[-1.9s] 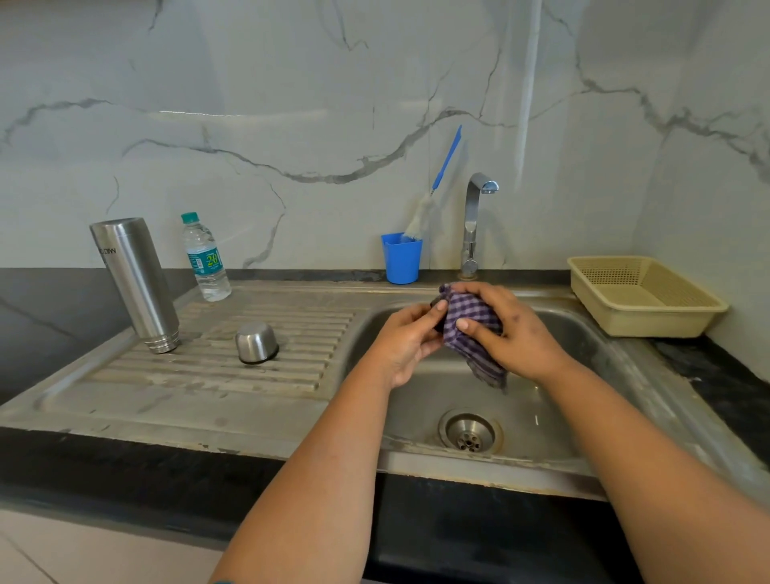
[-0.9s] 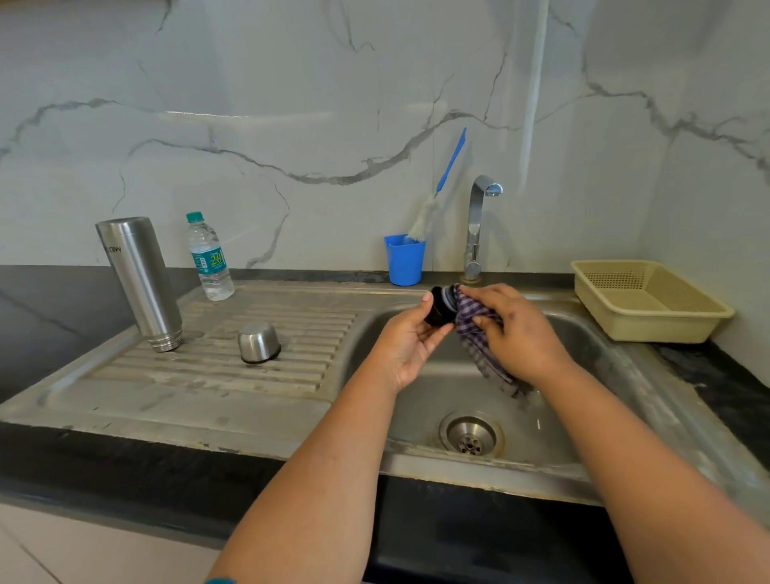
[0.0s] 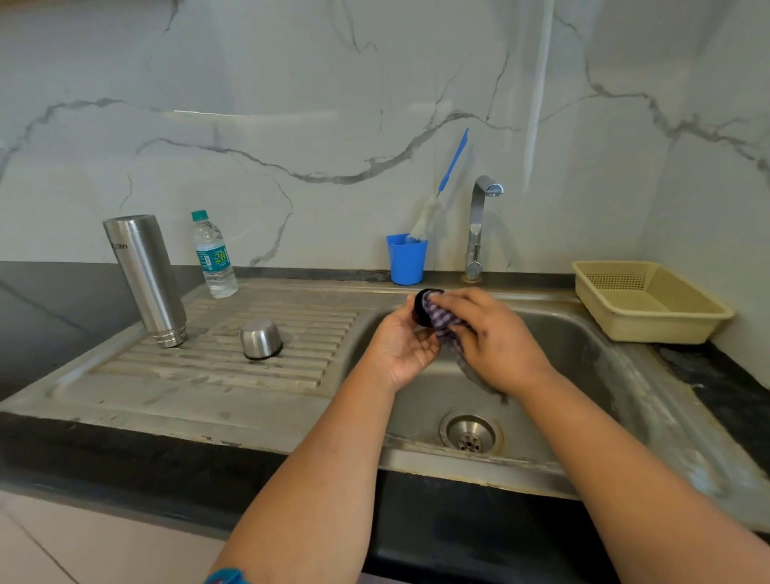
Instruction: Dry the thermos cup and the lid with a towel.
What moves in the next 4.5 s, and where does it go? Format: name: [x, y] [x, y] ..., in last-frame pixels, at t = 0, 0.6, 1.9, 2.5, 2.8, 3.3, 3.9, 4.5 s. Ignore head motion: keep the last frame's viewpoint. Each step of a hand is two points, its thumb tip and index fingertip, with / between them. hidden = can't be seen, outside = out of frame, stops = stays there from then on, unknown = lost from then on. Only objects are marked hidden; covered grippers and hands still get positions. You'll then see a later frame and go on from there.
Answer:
purple checkered towel: [445, 323] [475, 352] [490, 340] [499, 350] [487, 346] [485, 344] [476, 352] [493, 351]
black thermos stopper lid: [426, 307] [434, 326] [449, 316] [454, 324] [446, 326] [446, 319] [434, 316] [455, 317]
left hand: [418, 298]/[439, 309] [431, 306]/[443, 312] [444, 317]/[448, 317] [443, 339]/[454, 309] [450, 316]/[451, 319] [446, 315]/[448, 312] [445, 319]/[434, 302] [439, 323]/[450, 309]
right hand: [459, 324]/[437, 290] [473, 333]/[446, 313] [482, 324]/[472, 304] [484, 324]/[476, 305] [475, 322]/[468, 303] [474, 324]/[467, 302] [466, 337]/[457, 315] [484, 329]/[475, 311]

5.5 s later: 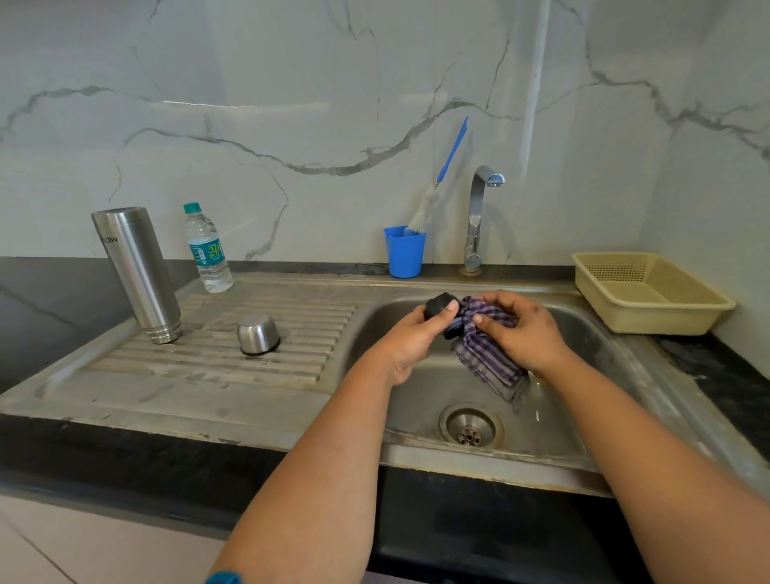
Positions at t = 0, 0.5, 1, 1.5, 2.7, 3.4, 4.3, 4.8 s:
purple checkered towel: [485, 344] [496, 342] [490, 323] [476, 325] [491, 350] [492, 351] [488, 350] [488, 334]
black thermos stopper lid: [443, 313] [440, 310] [453, 313] [441, 314] [448, 324] [457, 321] [441, 323] [448, 320]
left hand: [461, 312]/[455, 310] [457, 331]/[440, 290] [461, 341]/[456, 294] [453, 338]/[447, 296] [438, 302]/[460, 315] [447, 298]/[468, 305] [459, 343]/[455, 307] [461, 340]/[455, 296]
right hand: [474, 317]/[472, 300] [492, 321]/[485, 299] [501, 318]/[480, 296] [485, 321]/[459, 295] [455, 332]/[462, 308] [478, 302]/[471, 300] [471, 335]/[456, 315] [481, 320]/[471, 305]

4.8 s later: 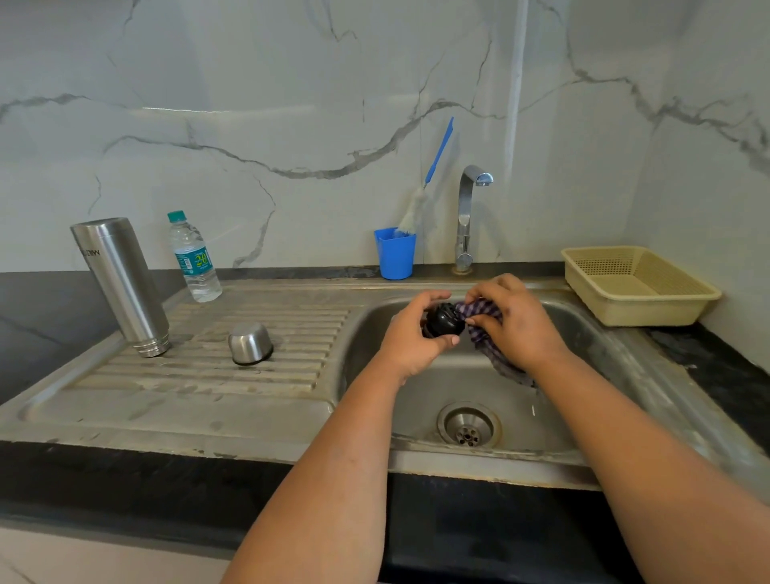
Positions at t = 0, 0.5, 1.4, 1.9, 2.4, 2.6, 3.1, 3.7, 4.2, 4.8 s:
purple checkered towel: [484, 334] [480, 334] [469, 320] [476, 326] [460, 382] [489, 365] [485, 360] [419, 332] [290, 325] [286, 332]
black thermos stopper lid: [443, 320] [438, 320] [420, 312] [426, 310] [445, 299] [411, 302] [425, 319] [341, 305] [174, 353] [193, 334]
left hand: [456, 340]/[449, 296] [456, 341]/[449, 303] [440, 329]/[423, 296] [429, 302]/[420, 298] [442, 301]/[435, 291] [417, 298]/[408, 288] [427, 300]/[433, 300] [339, 293]/[345, 300] [196, 359]/[175, 343] [196, 348]/[183, 318]
right hand: [475, 320]/[465, 305] [476, 321]/[468, 317] [470, 323]/[458, 311] [468, 306]/[464, 284] [442, 347]/[439, 337] [470, 334]/[466, 319] [469, 329]/[466, 313] [419, 292]/[414, 296] [293, 292]/[289, 297] [289, 294]/[291, 297]

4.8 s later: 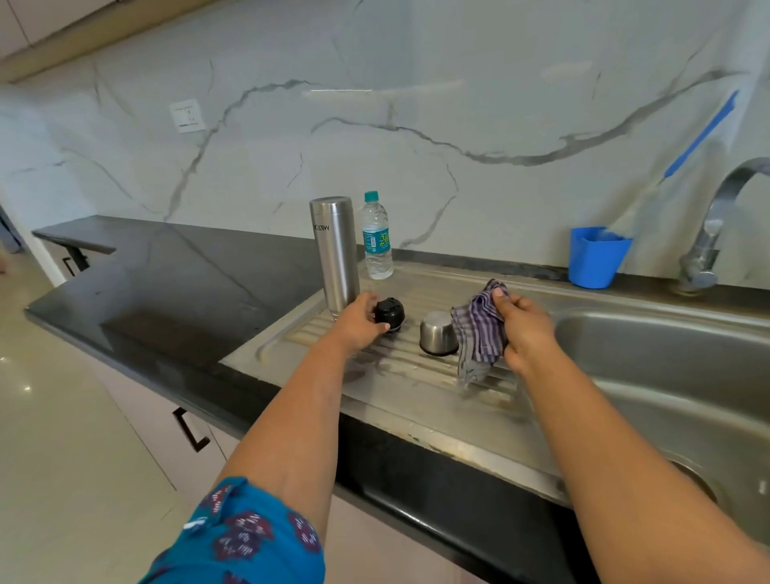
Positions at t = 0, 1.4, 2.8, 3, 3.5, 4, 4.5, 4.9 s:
purple checkered towel: [481, 331] outside [723, 376] [754, 399] [739, 389] [750, 380] [763, 355] outside
steel thermos cup: [438, 334] [691, 362] hidden [704, 373] [704, 359] [703, 346] [732, 338] [722, 350]
left hand: [388, 328]/[376, 296] [686, 355]/[666, 339] [689, 359]/[716, 344] [699, 374]/[727, 359] [695, 376]/[727, 357] [694, 378]/[720, 343] [725, 337]/[737, 340] [719, 335]/[740, 343]
right hand: [493, 293]/[490, 295] [760, 351]/outside [706, 404]/[707, 324] [733, 401]/[715, 350] [718, 417]/[727, 318] [766, 345]/[745, 319] [751, 345]/[750, 300] [738, 373]/[740, 316]

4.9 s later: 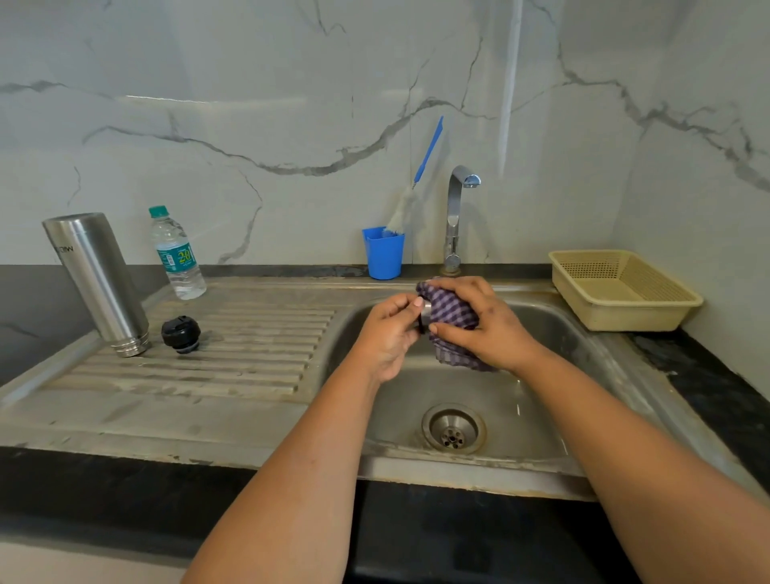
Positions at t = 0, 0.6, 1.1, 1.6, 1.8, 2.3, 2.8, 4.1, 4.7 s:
purple checkered towel: [451, 319] [458, 326] [444, 318] [449, 306] [464, 322] [459, 314] [456, 320] [445, 311] [457, 341]
steel thermos cup: [426, 313] [435, 309] [426, 312] [423, 311] [444, 310] [439, 308] [434, 315] [413, 317] [415, 332]
left hand: [425, 302]/[433, 305] [428, 292]/[446, 300] [421, 297]/[436, 299] [423, 297]/[440, 297] [440, 303]/[455, 311] [433, 303]/[443, 303] [427, 304]/[439, 307] [448, 341]/[427, 294] [443, 353]/[435, 325]
right hand: [434, 328]/[431, 285] [442, 302]/[447, 282] [433, 328]/[436, 274] [435, 332]/[436, 277] [454, 305]/[439, 308] [445, 311]/[452, 286] [436, 329]/[445, 286] [448, 329]/[443, 294] [445, 346]/[432, 321]

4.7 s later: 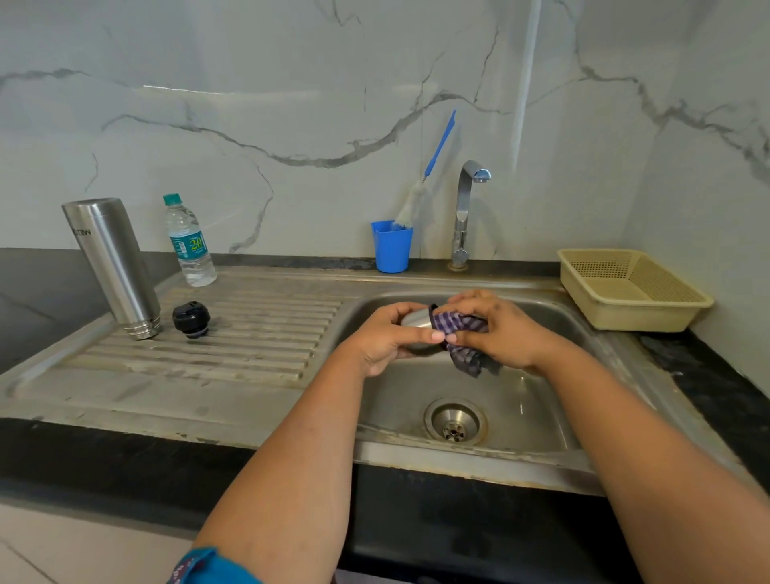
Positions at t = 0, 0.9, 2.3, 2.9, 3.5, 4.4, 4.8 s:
purple checkered towel: [461, 334] [463, 313] [448, 324] [446, 317] [442, 329] [324, 306] [347, 304]
steel thermos cup: [420, 324] [429, 311] [423, 318] [418, 313] [350, 308] [242, 318] [236, 324]
left hand: [446, 345]/[439, 317] [437, 281]/[439, 305] [429, 295]/[431, 318] [430, 288]/[428, 311] [365, 295]/[337, 298] [259, 330]/[228, 295] [303, 283]/[302, 305]
right hand: [449, 338]/[436, 313] [450, 323]/[454, 302] [449, 330]/[439, 312] [451, 323]/[440, 303] [441, 317]/[435, 318] [322, 292]/[325, 295] [346, 301]/[357, 289]

